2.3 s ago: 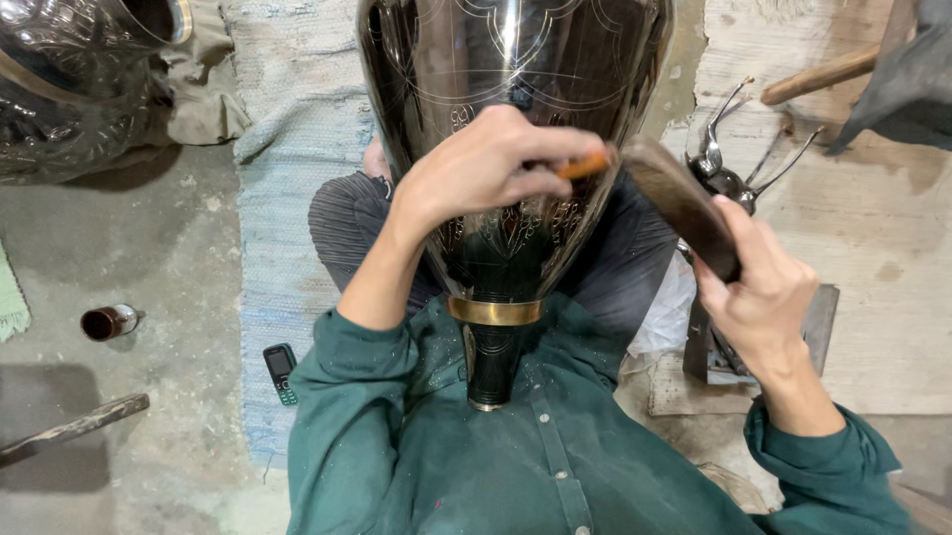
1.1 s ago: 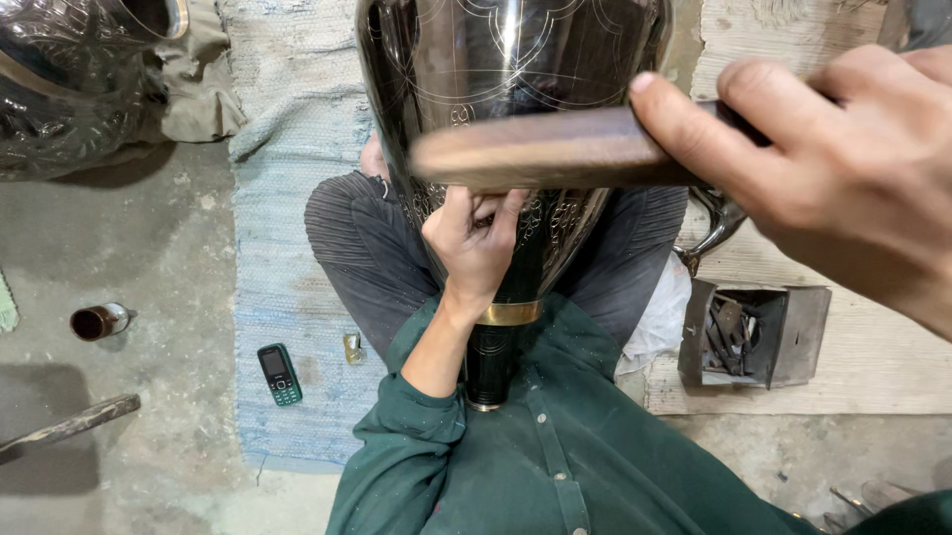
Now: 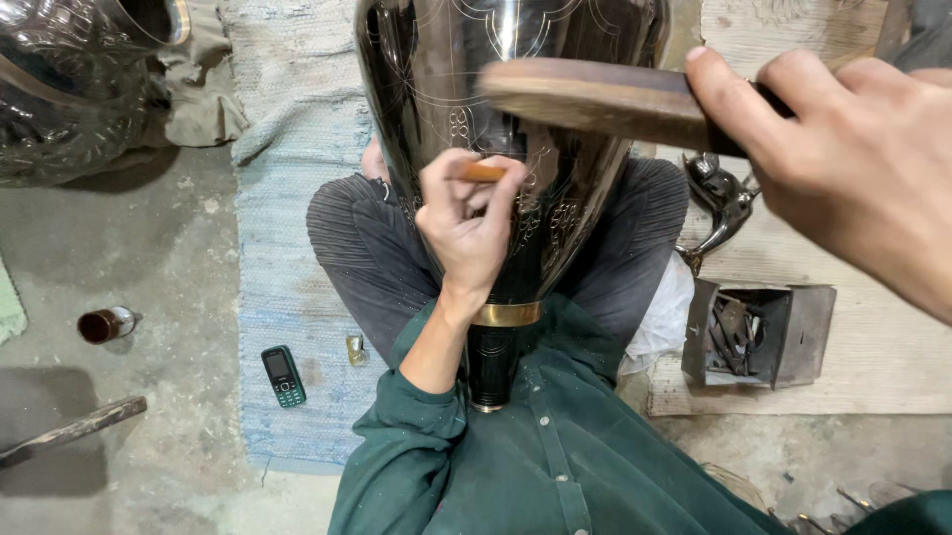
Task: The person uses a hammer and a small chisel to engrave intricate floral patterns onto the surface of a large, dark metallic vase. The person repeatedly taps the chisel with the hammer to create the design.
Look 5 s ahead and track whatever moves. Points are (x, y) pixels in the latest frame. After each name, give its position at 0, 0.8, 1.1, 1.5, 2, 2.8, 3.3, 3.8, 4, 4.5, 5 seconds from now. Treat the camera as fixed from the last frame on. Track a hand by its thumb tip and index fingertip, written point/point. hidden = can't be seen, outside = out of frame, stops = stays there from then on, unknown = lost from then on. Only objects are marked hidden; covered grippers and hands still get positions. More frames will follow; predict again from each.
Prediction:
small orange-handled chisel: (488, 174) (518, 162) (529, 157) (553, 151) (561, 159) (608, 186) (616, 202) (608, 185) (595, 170) (551, 172) (609, 181)
flat wooden mallet stick: (684, 110) (648, 142) (707, 101) (748, 126) (808, 128) (680, 239) (736, 267) (717, 239) (743, 218) (743, 180) (754, 215)
left hand: (513, 173)/(472, 157) (517, 182)/(499, 180) (544, 171)/(532, 150) (563, 174)/(558, 129) (569, 180)/(576, 131) (599, 200)/(642, 155) (591, 215)/(649, 186) (599, 198)/(643, 160) (591, 185)/(622, 134) (566, 188)/(554, 148) (597, 201)/(629, 156)
right hand: (750, 114)/(693, 56) (719, 137)/(652, 77) (769, 147)/(727, 68) (755, 176)/(761, 86) (750, 173)/(800, 101) (672, 260)/(696, 216) (670, 272)/(719, 243) (708, 251)/(746, 210) (748, 235)/(776, 182) (744, 217)/(730, 142) (732, 227)/(772, 182)

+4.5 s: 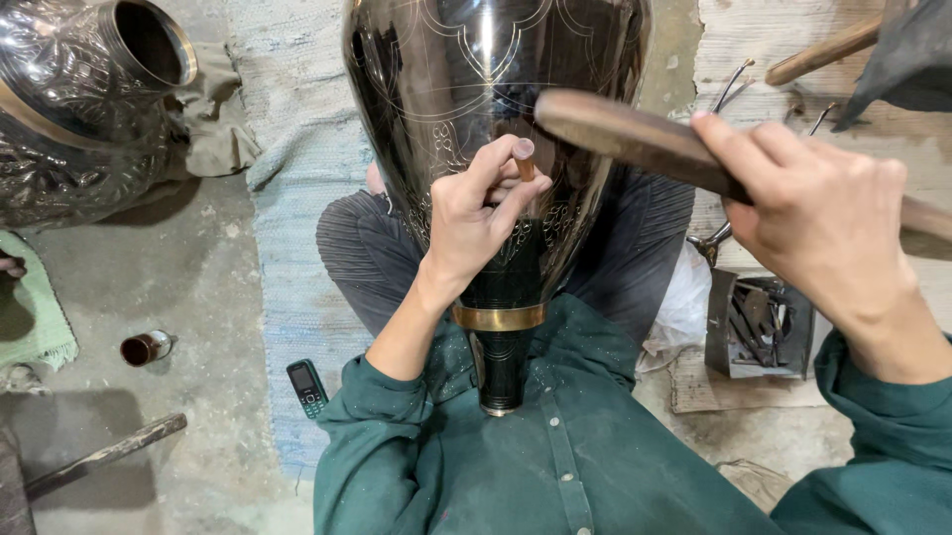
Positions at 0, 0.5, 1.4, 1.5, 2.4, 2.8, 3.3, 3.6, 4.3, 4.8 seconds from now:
large dark engraved metal vase: (497, 134) (497, 134) (508, 128) (504, 128) (501, 120) (480, 124) stops
small orange-handled chisel: (525, 166) (584, 171) (353, 139) (353, 124) (341, 128) (335, 130) (468, 79) (497, 76) (505, 72) (542, 91)
flat wooden mallet stick: (707, 158) (727, 193) (616, 312) (599, 314) (599, 314) (593, 320) (667, 257) (687, 199) (770, 63) (701, 122)
left hand: (543, 181)/(525, 142) (575, 192)/(601, 143) (365, 139)/(367, 136) (362, 127)/(368, 124) (367, 100)/(395, 80) (347, 125)/(344, 118) (494, 112)/(476, 46) (515, 105)/(503, 32) (515, 105)/(514, 28) (533, 124)/(561, 54)
right hand: (729, 195)/(702, 119) (720, 207)/(753, 156) (611, 276)/(634, 246) (626, 215)/(641, 189) (640, 124)/(636, 92) (605, 246)/(624, 224) (657, 262)/(669, 229) (652, 252)/(667, 224) (742, 124)/(787, 97) (742, 171)/(757, 129)

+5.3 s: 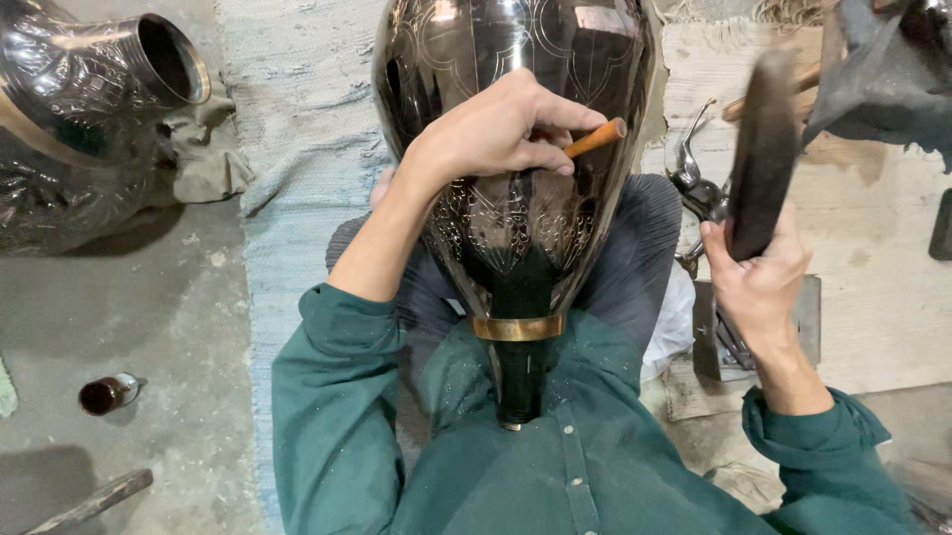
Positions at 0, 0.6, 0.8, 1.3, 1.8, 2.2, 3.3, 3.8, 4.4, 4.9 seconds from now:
small orange-handled chisel: (586, 143) (585, 150) (584, 153) (502, 117) (506, 119) (490, 131) (494, 157) (498, 162) (544, 128) (556, 132)
flat wooden mallet stick: (759, 186) (703, 205) (692, 201) (685, 152) (711, 28) (609, 36) (626, 85) (633, 111) (714, 207) (730, 181)
left hand: (570, 167)/(606, 117) (568, 176)/(609, 132) (564, 176)/(600, 136) (527, 130)/(501, 80) (525, 133)/(500, 82) (517, 140)/(490, 115) (518, 153)/(497, 148) (520, 158)/(495, 149) (547, 158)/(560, 96) (555, 162)/(574, 101)
right hand: (711, 225)/(741, 203) (710, 235)/(725, 213) (706, 240)/(719, 212) (717, 184)/(721, 151) (736, 64)/(730, 33) (728, 65)/(692, 20) (712, 66)/(683, 44) (731, 112)/(703, 72) (662, 247)/(688, 222) (688, 211)/(718, 193)

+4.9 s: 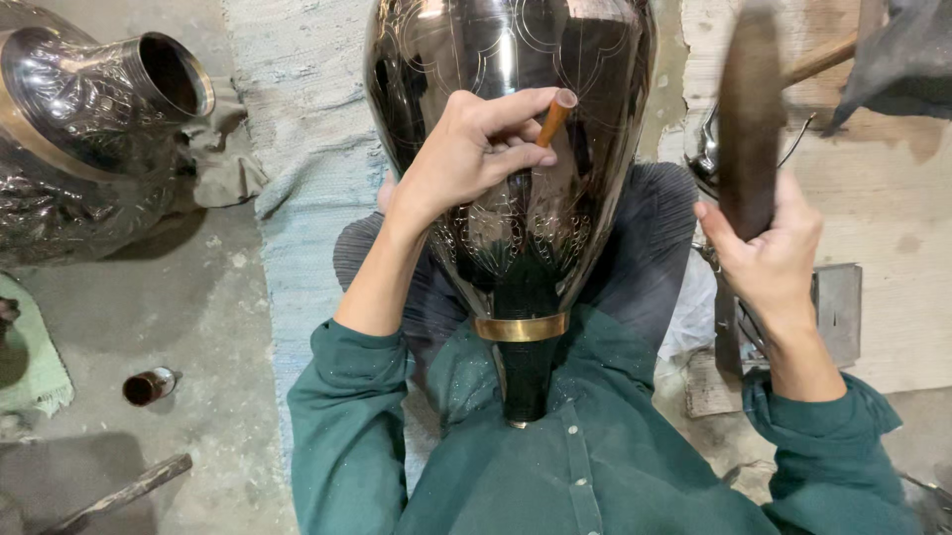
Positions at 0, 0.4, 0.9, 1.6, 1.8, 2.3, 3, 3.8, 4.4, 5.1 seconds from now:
small orange-handled chisel: (552, 125) (574, 139) (578, 148) (577, 157) (574, 164) (556, 130) (562, 155) (480, 132) (478, 136) (468, 144)
flat wooden mallet stick: (744, 171) (710, 182) (714, 187) (770, 197) (764, 207) (716, 212) (752, 196) (673, 150) (596, 36) (558, 36)
left hand: (553, 156)/(569, 91) (565, 170)/(603, 113) (564, 175)/(602, 123) (559, 184)/(597, 134) (557, 187)/(599, 141) (554, 164)/(584, 108) (551, 178)/(587, 134) (511, 143)/(478, 108) (502, 144)/(461, 104) (497, 148)/(470, 132)
right hand: (702, 202)/(735, 182) (719, 206)/(742, 176) (722, 214)/(744, 188) (717, 215)/(751, 202) (710, 219)/(748, 206) (700, 235)/(727, 199) (708, 202)/(746, 188) (686, 197)/(689, 124) (669, 59)/outside (676, 68)/(642, 10)

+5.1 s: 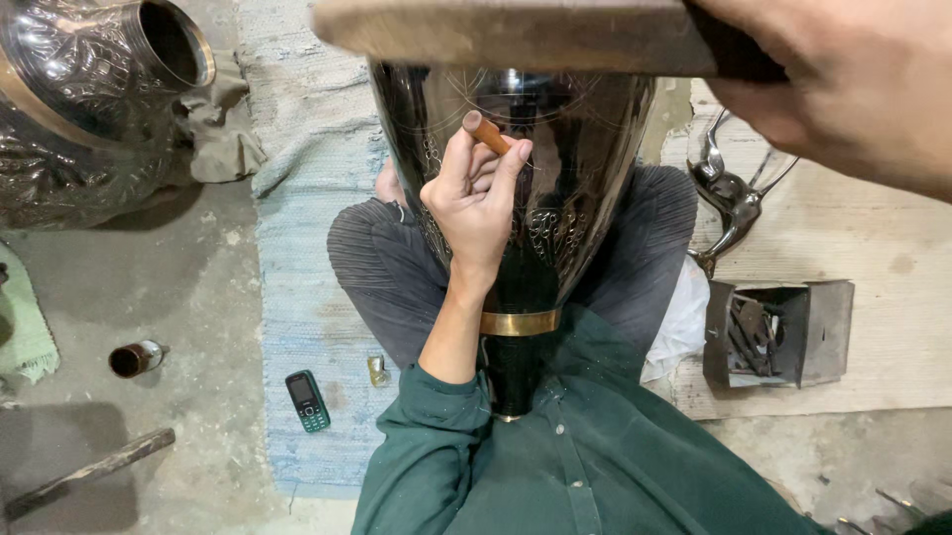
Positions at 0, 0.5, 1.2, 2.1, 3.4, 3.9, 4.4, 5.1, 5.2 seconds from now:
small orange-handled chisel: (491, 138) (489, 148) (497, 166) (538, 138) (544, 127) (596, 163) (597, 178) (577, 156) (590, 166)
flat wooden mallet stick: (595, 36) (588, 55) (629, 97) (716, 182) (772, 131) (736, 199) (691, 236) (705, 192) (744, 199)
left hand: (520, 144)/(493, 126) (519, 151)/(493, 134) (525, 155)/(502, 144) (544, 159)/(546, 105) (555, 152)/(551, 92) (578, 183)/(624, 142) (585, 185)/(632, 156) (572, 179)/(606, 121) (575, 186)/(619, 138)
right hand: (711, 77)/(683, 15) (697, 75)/(632, 9) (718, 77)/(642, 23) (727, 204)/(732, 165) (738, 164)/(771, 103) (714, 218)/(735, 186) (689, 251)/(718, 226) (723, 210)/(751, 182) (713, 213)/(748, 183)

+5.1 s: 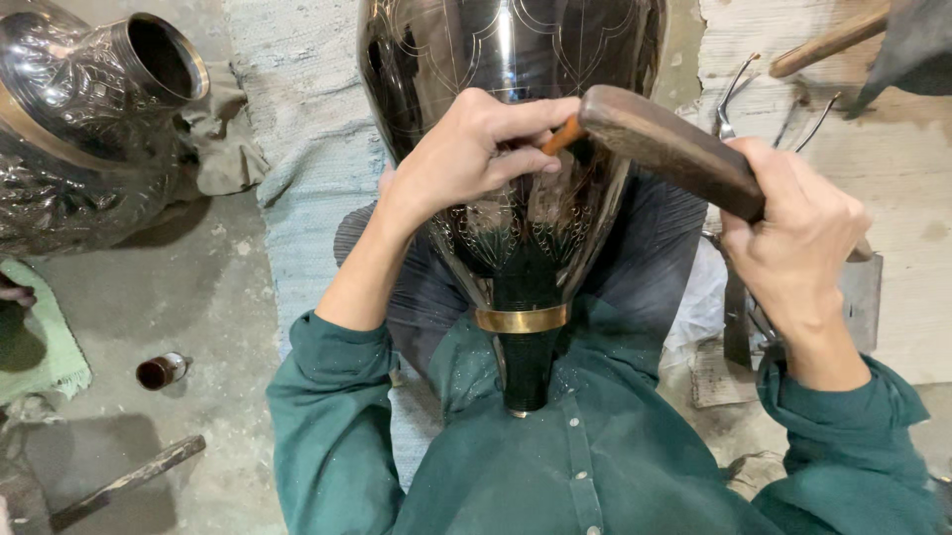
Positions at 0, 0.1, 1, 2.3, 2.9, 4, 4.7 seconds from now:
small orange-handled chisel: (559, 140) (574, 149) (585, 164) (530, 135) (521, 116) (588, 164) (599, 190)
flat wooden mallet stick: (702, 166) (745, 172) (745, 205) (672, 98) (712, 96) (788, 193) (721, 255)
left hand: (558, 164)/(586, 100) (561, 171)/(601, 117) (568, 185)/(611, 141) (541, 158)/(535, 109) (539, 142)/(526, 78) (574, 188)/(613, 143) (582, 206)/(630, 176)
right hand: (724, 185)/(751, 153) (713, 189)/(748, 154) (719, 215)/(739, 185) (735, 121)/(721, 44) (779, 143)/(761, 76) (737, 222)/(763, 189) (704, 251)/(743, 233)

